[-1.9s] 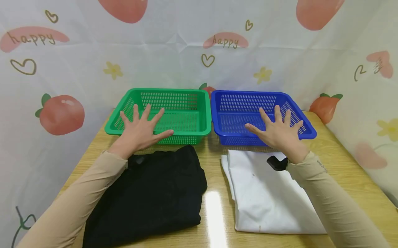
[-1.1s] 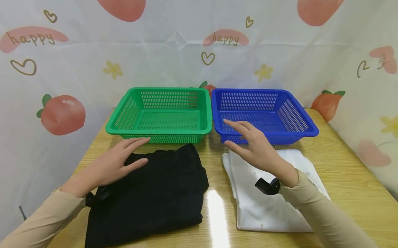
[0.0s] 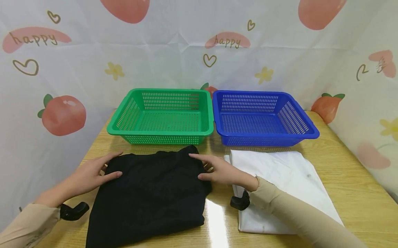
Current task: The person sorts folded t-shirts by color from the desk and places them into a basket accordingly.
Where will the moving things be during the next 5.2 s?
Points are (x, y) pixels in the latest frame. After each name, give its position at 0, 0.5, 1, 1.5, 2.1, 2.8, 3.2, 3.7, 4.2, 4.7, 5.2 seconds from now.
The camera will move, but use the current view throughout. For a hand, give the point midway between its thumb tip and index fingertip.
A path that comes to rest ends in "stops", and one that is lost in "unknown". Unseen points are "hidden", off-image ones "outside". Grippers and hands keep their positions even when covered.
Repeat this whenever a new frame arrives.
black folded t-shirt: (151, 194) (153, 191) (153, 191) (152, 194) (154, 192) stops
left hand: (119, 164) (123, 159) (123, 163) (127, 171) (126, 170) (126, 165) (126, 168) (125, 168) (124, 164) (120, 162) (122, 169)

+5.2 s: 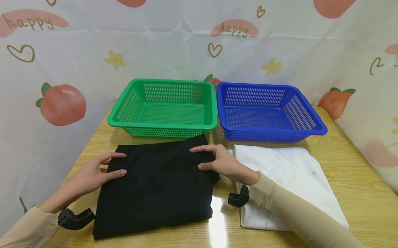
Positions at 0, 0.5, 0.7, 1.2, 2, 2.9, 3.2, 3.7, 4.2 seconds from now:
black folded t-shirt: (158, 186) (151, 173) (149, 170) (154, 173) (152, 174) (153, 173) (155, 175) stops
left hand: (123, 163) (111, 146) (107, 143) (117, 150) (118, 155) (114, 150) (121, 152) (124, 155) (121, 155)
right hand: (192, 160) (187, 146) (185, 142) (187, 149) (184, 149) (180, 147) (189, 153) (188, 154) (190, 157)

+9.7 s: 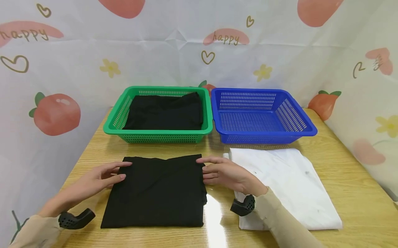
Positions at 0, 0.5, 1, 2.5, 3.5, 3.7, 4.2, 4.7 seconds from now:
black folded t-shirt: (157, 192) (157, 193) (156, 192) (158, 180) (159, 131) (162, 110) (165, 110) (165, 115)
left hand: (124, 171) (131, 178) (133, 176) (127, 166) (117, 119) (120, 97) (134, 96) (138, 98)
right hand: (198, 167) (191, 171) (188, 172) (193, 162) (199, 112) (198, 91) (191, 95) (187, 101)

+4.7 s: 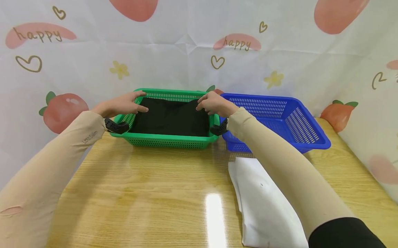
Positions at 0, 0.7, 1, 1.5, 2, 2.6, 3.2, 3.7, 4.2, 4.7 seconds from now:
white folded t-shirt: (279, 203) (279, 203) (279, 203) (279, 203) (279, 203) (299, 212) (300, 208) (303, 208) (299, 204) (297, 202)
left hand: (145, 100) (196, 145) (218, 170) (234, 178) (238, 182) (247, 188) (252, 191) (256, 189) (253, 187) (252, 188)
right hand: (194, 105) (238, 127) (270, 152) (304, 172) (321, 176) (324, 177) (326, 179) (320, 180) (310, 176) (309, 180)

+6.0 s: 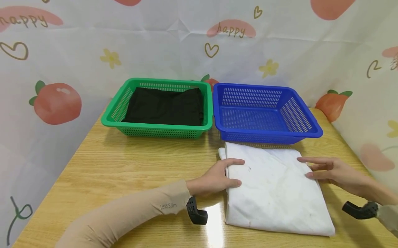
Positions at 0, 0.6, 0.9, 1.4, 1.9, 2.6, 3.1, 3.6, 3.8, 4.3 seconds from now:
white folded t-shirt: (273, 188) (271, 186) (270, 187) (269, 186) (270, 176) (270, 178) (280, 175) (275, 174) (266, 176) (260, 177)
left hand: (243, 174) (241, 170) (241, 170) (238, 168) (239, 155) (242, 158) (240, 147) (250, 146) (246, 153) (235, 158)
right hand: (304, 167) (299, 168) (298, 171) (303, 170) (303, 159) (300, 165) (311, 154) (308, 161) (304, 166) (299, 172)

